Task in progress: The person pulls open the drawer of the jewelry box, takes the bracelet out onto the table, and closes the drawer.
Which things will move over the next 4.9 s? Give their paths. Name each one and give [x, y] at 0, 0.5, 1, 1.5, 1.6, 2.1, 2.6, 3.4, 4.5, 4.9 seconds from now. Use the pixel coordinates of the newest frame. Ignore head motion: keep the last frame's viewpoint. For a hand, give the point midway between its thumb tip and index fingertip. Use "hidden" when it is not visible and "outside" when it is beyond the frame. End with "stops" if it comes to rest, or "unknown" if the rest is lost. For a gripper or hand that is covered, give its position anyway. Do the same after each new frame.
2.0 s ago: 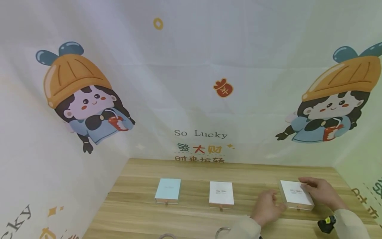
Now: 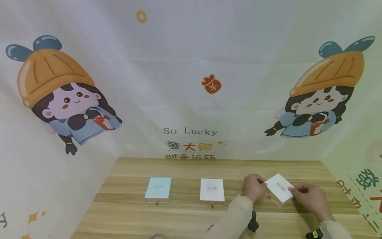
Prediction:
white jewelry box with sliding drawer: [279, 189] [277, 191] [277, 191] [277, 191] [277, 192] [275, 191] [272, 191] stops
left hand: [256, 179] [254, 176] [254, 176] [252, 173] [252, 174] [251, 182] [254, 186] [254, 186] [250, 186] [247, 186]
right hand: [280, 184] [277, 191] [277, 190] [274, 180] [272, 180] [263, 186] stops

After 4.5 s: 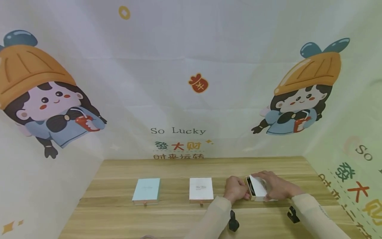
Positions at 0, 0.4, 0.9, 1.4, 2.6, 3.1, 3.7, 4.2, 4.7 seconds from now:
left hand: [238, 184] [235, 183] [232, 186] [231, 187] [225, 187] [224, 187] [228, 177] [242, 179] [242, 181]

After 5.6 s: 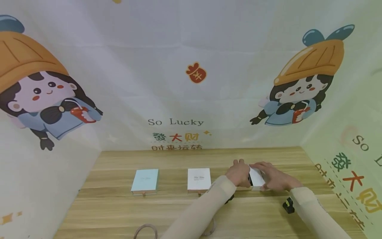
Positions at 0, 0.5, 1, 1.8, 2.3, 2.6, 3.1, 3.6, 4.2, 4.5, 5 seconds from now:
translucent pale bangle bracelet: hidden hidden hidden [243, 177] [243, 188] [249, 202] [256, 224] [256, 226] [256, 226] [255, 225] [253, 224]
left hand: [238, 177] [240, 177] [238, 177] [238, 175] [238, 184] [245, 198] [252, 218] [251, 222] [252, 223] [255, 220] [244, 180]

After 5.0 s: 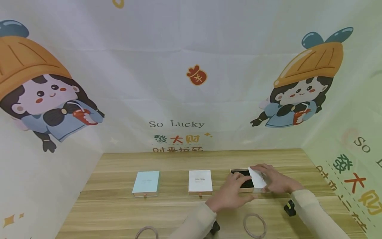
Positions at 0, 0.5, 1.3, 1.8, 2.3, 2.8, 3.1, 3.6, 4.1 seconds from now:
left hand: [245, 182] [231, 165] [224, 175] [223, 175] [224, 174] [225, 175] [227, 175] [229, 176] [232, 176]

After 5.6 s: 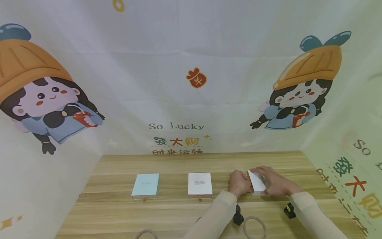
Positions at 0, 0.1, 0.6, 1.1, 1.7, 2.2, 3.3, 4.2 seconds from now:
left hand: [239, 179] [239, 179] [239, 178] [240, 166] [241, 167] [243, 169] [238, 179] [242, 190]
right hand: [247, 178] [247, 178] [246, 177] [246, 173] [262, 173] [263, 181] [259, 175] [251, 170]

